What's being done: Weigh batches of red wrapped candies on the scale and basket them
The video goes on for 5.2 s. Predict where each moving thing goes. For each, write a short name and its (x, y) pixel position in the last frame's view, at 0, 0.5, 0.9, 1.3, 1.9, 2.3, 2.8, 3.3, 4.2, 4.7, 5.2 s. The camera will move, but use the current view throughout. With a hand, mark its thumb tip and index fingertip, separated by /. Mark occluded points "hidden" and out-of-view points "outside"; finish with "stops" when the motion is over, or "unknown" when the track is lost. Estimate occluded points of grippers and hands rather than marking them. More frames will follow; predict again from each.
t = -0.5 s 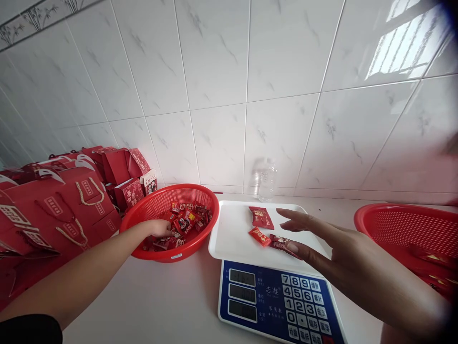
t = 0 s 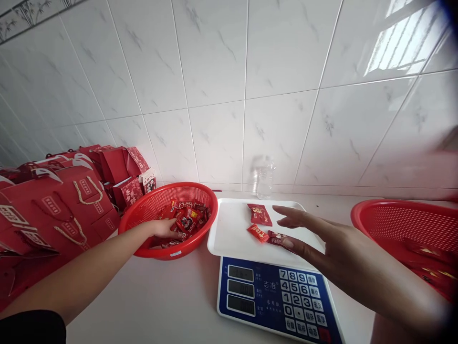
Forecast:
small orange-red candy: (258, 232) (258, 232) (258, 232) (258, 232) (258, 232) (258, 232) (258, 232) (266, 226) (266, 222) stops
long maroon candy with white lettering: (279, 239) (279, 239) (279, 239) (279, 239) (279, 239) (282, 230) (285, 238) (286, 237) (283, 233) stops
red candy with black and white cartoon: hidden hidden (169, 211) (239, 231) (243, 227) (246, 228) (249, 224) (252, 225) (252, 228) stops
small orange-red candy with yellow lettering: hidden hidden hidden (237, 205) (246, 217) stops
red and white wrapped candy: hidden hidden (186, 194) (255, 209) (276, 223) (278, 223) (280, 223) (278, 222) (283, 220) stops
left hand: (184, 238)/(180, 226) (179, 233)/(173, 230) (184, 195)/(176, 196) (256, 211)/(247, 212) (241, 206)/(239, 206) (245, 232)/(249, 234) (245, 228)/(250, 227) (253, 236)/(255, 237) (247, 222)/(247, 226) (241, 216)/(243, 220) (254, 241)/(215, 182)
right hand: (282, 234)/(270, 210) (304, 226)/(294, 197) (294, 227)/(283, 201) (261, 212)/(254, 195) (282, 214)/(274, 205) (284, 239)/(272, 223) (286, 229)/(276, 221) (283, 240)/(278, 233) (281, 222)/(277, 220) (274, 221)/(264, 222) (291, 207)/(342, 161)

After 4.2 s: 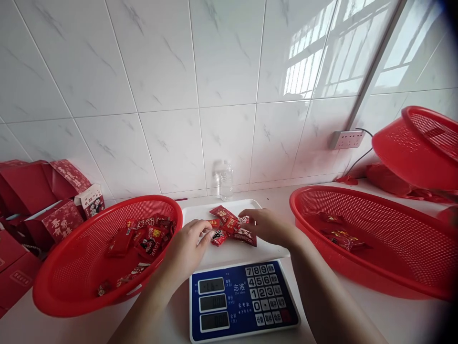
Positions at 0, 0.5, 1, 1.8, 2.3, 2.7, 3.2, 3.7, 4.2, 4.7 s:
long maroon candy with white lettering: (245, 235) (245, 235) (245, 235) (245, 235) (247, 231) (248, 228) (249, 226) (226, 232) (226, 231) (227, 225)
red candy with black and white cartoon: (219, 237) (219, 237) (219, 237) (219, 237) (219, 237) (216, 241) (206, 229) (214, 238) (213, 230) (217, 227)
left hand: (212, 232)/(212, 236) (206, 227)/(208, 230) (217, 256)/(169, 200) (208, 230)/(190, 194) (223, 250)/(229, 239) (218, 246)/(227, 235) (200, 223)/(204, 229) (215, 221)/(217, 222) (222, 226)/(223, 223) (214, 221)/(212, 205)
right hand: (242, 223)/(239, 222) (237, 224)/(229, 226) (246, 212)/(276, 168) (245, 211)/(274, 167) (238, 234)/(223, 213) (238, 236)/(223, 222) (245, 219)/(233, 206) (226, 209)/(219, 193) (225, 208)/(218, 195) (218, 229)/(215, 199)

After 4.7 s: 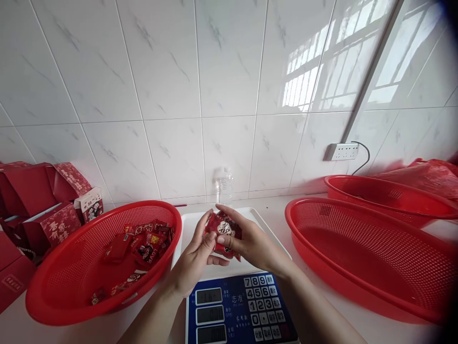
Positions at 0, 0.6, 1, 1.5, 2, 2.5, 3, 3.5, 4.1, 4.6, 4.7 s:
square red packet with white patterned back: hidden (223, 222) (223, 222) (223, 222) (223, 222) (221, 220) (222, 218) (221, 219) (206, 231) (209, 234) (209, 234)
long maroon candy with white lettering: (226, 232) (294, 241) (348, 248) stops
small orange-red candy with yellow lettering: hidden (209, 233) (210, 232) (210, 232) (209, 232) (207, 232) (204, 228) (203, 226) hidden hidden hidden
left hand: (215, 228)/(213, 212) (199, 218)/(192, 203) (189, 220)/(158, 191) (222, 252)/(218, 231) (224, 256)/(218, 237) (223, 250)/(218, 235) (216, 241)/(210, 229) (213, 237)/(208, 224) (206, 221)/(214, 225) (207, 225)/(214, 221) (206, 223)/(211, 220)
right hand: (217, 235)/(215, 206) (323, 193)/(346, 173) (254, 207)/(254, 186) (225, 246)/(219, 241) (240, 234)/(219, 231) (235, 240)/(216, 235) (240, 239)/(222, 234) (244, 234)/(226, 229) (219, 231)/(225, 234) (207, 237)/(207, 236) (208, 237)/(209, 237)

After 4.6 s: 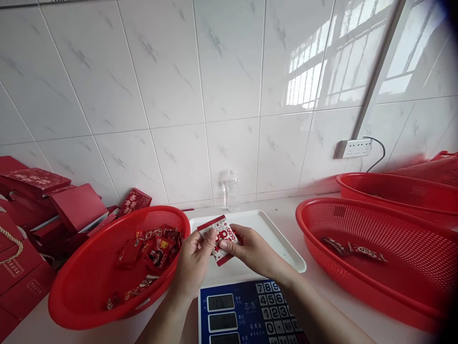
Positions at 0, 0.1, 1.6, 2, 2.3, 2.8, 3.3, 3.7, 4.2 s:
square red packet with white patterned back: (218, 239) (219, 239) (334, 248) stops
left hand: (215, 229)/(222, 225) (214, 228)/(220, 224) (225, 239)/(226, 233) (227, 243)/(229, 236) (245, 262)/(248, 249) (177, 230)/(180, 227) (163, 271)/(161, 263) (168, 269)/(163, 241) (163, 281)/(175, 249)
right hand: (217, 241)/(217, 241) (217, 241)/(218, 242) (251, 265)/(238, 248) unknown

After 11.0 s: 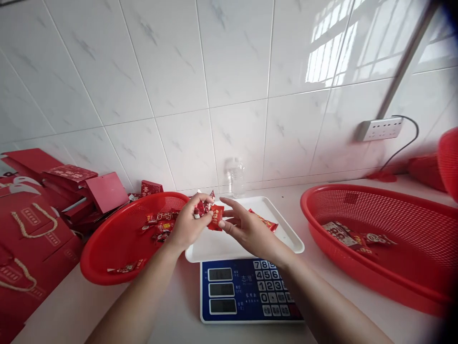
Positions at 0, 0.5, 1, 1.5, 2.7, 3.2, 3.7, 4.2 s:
long red packet with gold print: (263, 223) (259, 224) (255, 226) (236, 212) stops
small flat red packet: (216, 217) (236, 215) (246, 234) stops
small dark maroon candy: (207, 204) (217, 214) stops
red candy with white pattern: (200, 208) (211, 219) (208, 217) (219, 225) (229, 238) stops
left hand: (211, 212)/(212, 204) (222, 220)/(224, 203) (213, 220)/(214, 205) (219, 232)/(230, 231) (232, 239)/(238, 237) (231, 239)/(241, 234) (233, 243)/(233, 224) (235, 240)/(236, 225)
right hand: (218, 221)/(217, 199) (242, 216)/(231, 208) (259, 217)/(249, 220) (244, 217)/(241, 225) (247, 233)/(246, 238) (249, 228)/(244, 233) (247, 216)/(241, 221) (253, 204)/(237, 196)

